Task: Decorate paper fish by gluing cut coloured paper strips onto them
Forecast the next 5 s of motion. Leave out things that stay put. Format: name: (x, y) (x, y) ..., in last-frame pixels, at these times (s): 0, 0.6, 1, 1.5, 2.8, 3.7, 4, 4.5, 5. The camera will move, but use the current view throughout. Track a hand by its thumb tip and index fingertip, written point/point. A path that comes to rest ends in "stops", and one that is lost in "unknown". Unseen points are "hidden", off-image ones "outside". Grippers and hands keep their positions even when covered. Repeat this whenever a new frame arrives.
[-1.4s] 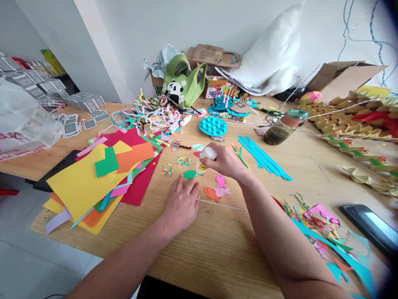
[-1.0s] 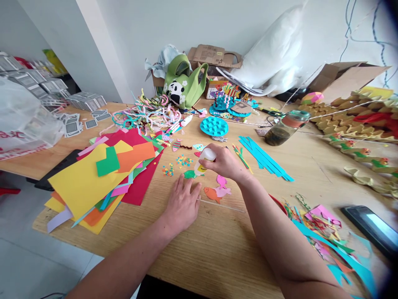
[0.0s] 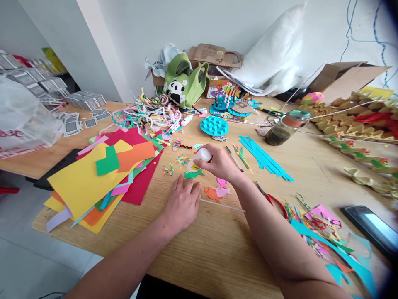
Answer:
white glue bottle with yellow label: (200, 159) (202, 158) (208, 154) (200, 159) (199, 161) (201, 160) (203, 160) (206, 157) (205, 157)
right hand: (196, 162)/(197, 156) (198, 159)/(201, 156) (203, 153)/(207, 151) (196, 161)/(199, 156) (195, 163)/(197, 158) (197, 163)/(200, 159) (199, 163)/(201, 159) (203, 159)/(205, 155) (202, 159)/(205, 154)

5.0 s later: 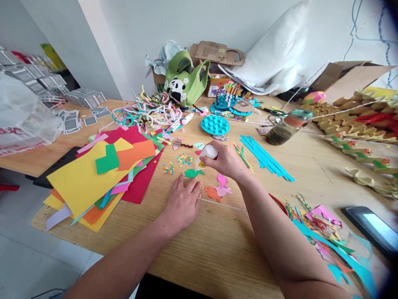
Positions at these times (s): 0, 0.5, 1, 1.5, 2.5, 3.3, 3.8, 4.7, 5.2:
white glue bottle with yellow label: (206, 156) (208, 156) (204, 159) (200, 158) (200, 161) (230, 139) (248, 133) (251, 152) hidden
thin wooden stick: (223, 205) (223, 205) (223, 205) (223, 205) (223, 205) (223, 205) (223, 205) (223, 205) (211, 183)
left hand: (199, 196)/(203, 184) (199, 195)/(203, 184) (199, 195)/(203, 184) (198, 195)/(203, 184) (198, 196)/(202, 184) (199, 195)/(202, 184) (194, 193)/(200, 184) (195, 193)/(199, 179) (190, 187)/(196, 175)
right hand: (203, 158)/(206, 154) (204, 157)/(208, 154) (200, 160)/(203, 156) (194, 161)/(198, 155) (195, 163)/(197, 157) (233, 134)/(233, 134) (256, 129)/(260, 129) (248, 151)/(252, 148) unknown

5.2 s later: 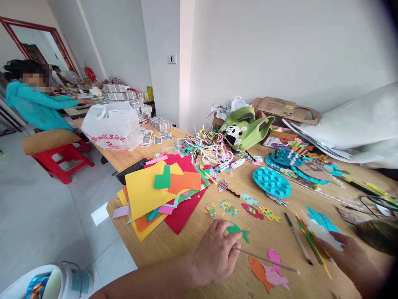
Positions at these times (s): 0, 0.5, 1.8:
thin wooden stick: (266, 260) (226, 212) (296, 278)
left hand: (237, 248)/(245, 237) (233, 230)/(242, 224) (241, 237)/(243, 228)

